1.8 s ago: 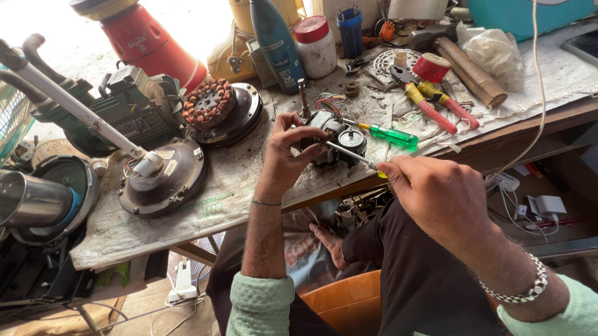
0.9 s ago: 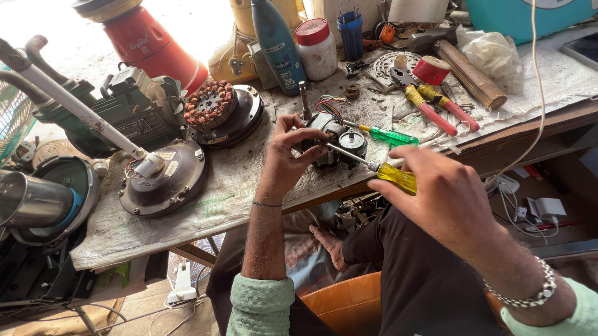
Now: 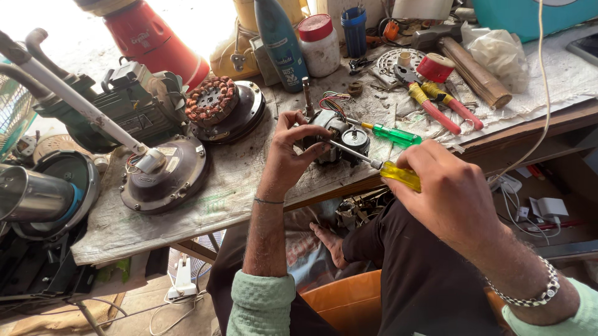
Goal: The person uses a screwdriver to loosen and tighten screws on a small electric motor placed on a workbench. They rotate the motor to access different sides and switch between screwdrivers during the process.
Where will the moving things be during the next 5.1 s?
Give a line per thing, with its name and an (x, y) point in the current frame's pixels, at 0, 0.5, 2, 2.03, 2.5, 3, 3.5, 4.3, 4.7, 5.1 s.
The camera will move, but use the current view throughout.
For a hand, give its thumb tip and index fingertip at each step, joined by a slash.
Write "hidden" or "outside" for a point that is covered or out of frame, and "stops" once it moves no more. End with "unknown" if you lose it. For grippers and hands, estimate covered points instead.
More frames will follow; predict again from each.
left hand: (331, 149)/(329, 134) (332, 149)/(329, 133) (333, 148)/(330, 132) (333, 148)/(330, 131) (333, 148)/(329, 128) (340, 153)/(303, 102) (364, 146)/(309, 105) (370, 152)/(314, 101) (370, 152)/(314, 100) (366, 148)/(311, 101)
right hand: (385, 180)/(404, 168) (388, 175)/(404, 162) (381, 180)/(405, 162) (383, 178)/(405, 161) (388, 176)/(405, 162) (377, 172)/(397, 155) (382, 161)/(398, 166) (388, 177)/(392, 152) stops

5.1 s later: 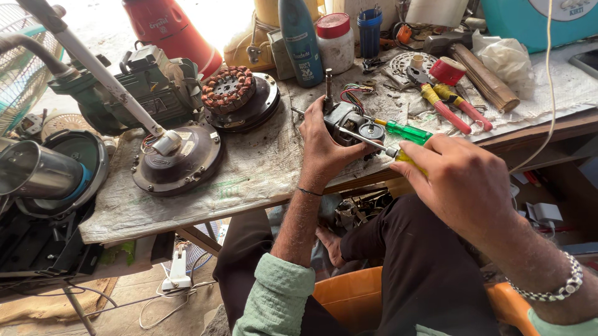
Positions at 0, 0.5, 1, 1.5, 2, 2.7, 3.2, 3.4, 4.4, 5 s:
yellow-handled screwdriver: (396, 154) (386, 157) (386, 160) (383, 159) (383, 161) (415, 145) (401, 86) (392, 86) (370, 131) (360, 127)
small grey electric motor: (349, 125) (348, 127) (346, 127) (345, 126) (342, 126) (346, 129) (350, 128) (349, 132) (338, 132) (337, 130)
left hand: (374, 147)/(322, 98) (371, 146)/(321, 96) (374, 147)/(316, 100) (368, 142)/(320, 96) (375, 142)/(316, 97) (373, 161)/(313, 94) (377, 155)/(322, 99) (374, 160)/(322, 97) (357, 152)/(314, 99) (360, 149)/(318, 96)
right hand: (396, 169)/(404, 148) (386, 173)/(380, 154) (392, 175)/(392, 155) (394, 181)/(378, 156) (382, 170)/(381, 143) (410, 161)/(414, 135) (398, 94)/(401, 85) (387, 94)/(402, 82) (357, 140)/(363, 122) (349, 139)/(355, 113)

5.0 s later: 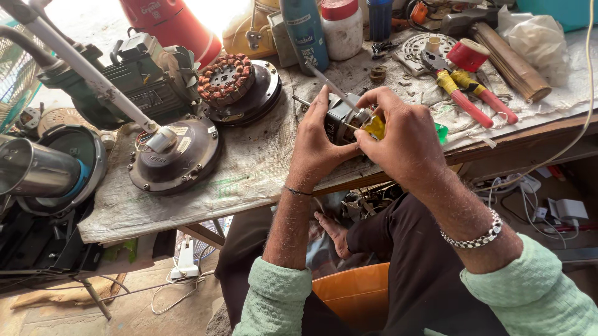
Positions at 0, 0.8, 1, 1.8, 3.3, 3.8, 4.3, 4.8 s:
yellow-handled screwdriver: (368, 119) (378, 116) (376, 115) (407, 128) (408, 169) (408, 161) (405, 166) (405, 165)
small grey electric motor: (344, 121) (348, 118) (346, 118) (356, 123) (352, 126) stops
left hand: (368, 142)/(323, 84) (372, 146)/(325, 85) (369, 144)/(324, 86) (360, 134)/(355, 125) (346, 139)/(349, 130) (344, 140)/(348, 128) stops
right hand: (356, 132)/(363, 104) (360, 132)/(368, 100) (354, 129)/(363, 96) (396, 149)/(408, 116) (411, 185)/(410, 162) (414, 179)/(423, 151) (408, 181)/(431, 173) (397, 183)/(429, 163)

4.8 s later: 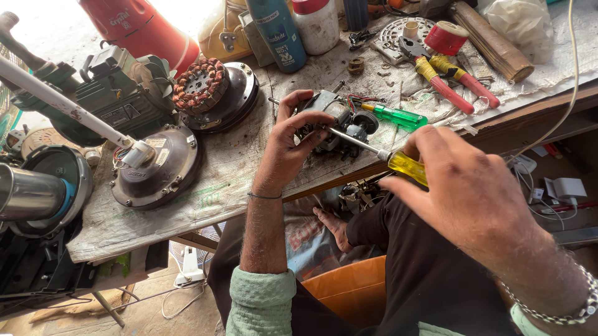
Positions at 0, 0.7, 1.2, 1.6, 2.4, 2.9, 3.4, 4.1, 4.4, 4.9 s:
yellow-handled screwdriver: (390, 158) (391, 159) (394, 156) (400, 149) (401, 149) (404, 146) (395, 152) (397, 150) (394, 150) (393, 153)
left hand: (330, 136)/(332, 120) (330, 134)/(301, 92) (333, 131)/(303, 90) stops
right hand: (383, 177)/(415, 154) (385, 175)/(410, 169) (399, 163)/(405, 158) (403, 160)/(419, 152) (397, 169)/(424, 152) (402, 156)/(418, 148) (397, 157)/(415, 168) (394, 162)/(417, 147) (394, 152)/(405, 162) (391, 149)/(400, 159)

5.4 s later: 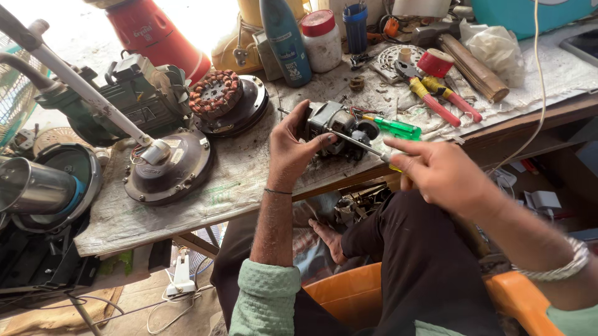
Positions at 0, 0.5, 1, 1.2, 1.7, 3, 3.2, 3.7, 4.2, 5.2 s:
right hand: (393, 159)/(385, 144) (392, 165)/(380, 151) (393, 166)/(387, 152) (391, 163)/(396, 151) (393, 160)/(394, 138) (395, 178)/(407, 162) (391, 170)/(394, 159) (397, 167)/(406, 156) (398, 170)/(407, 153) (400, 169)/(406, 149)

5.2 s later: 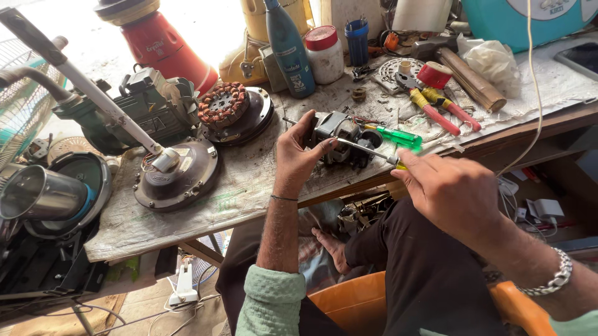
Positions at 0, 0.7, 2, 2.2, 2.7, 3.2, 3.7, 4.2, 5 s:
right hand: (402, 177)/(408, 158) (394, 159)/(384, 161) (397, 181)/(405, 162) (403, 180)/(401, 156) (398, 185)/(403, 167) (400, 184)/(408, 165) (399, 184)/(407, 163) (397, 177)/(404, 161) (397, 178)/(404, 156)

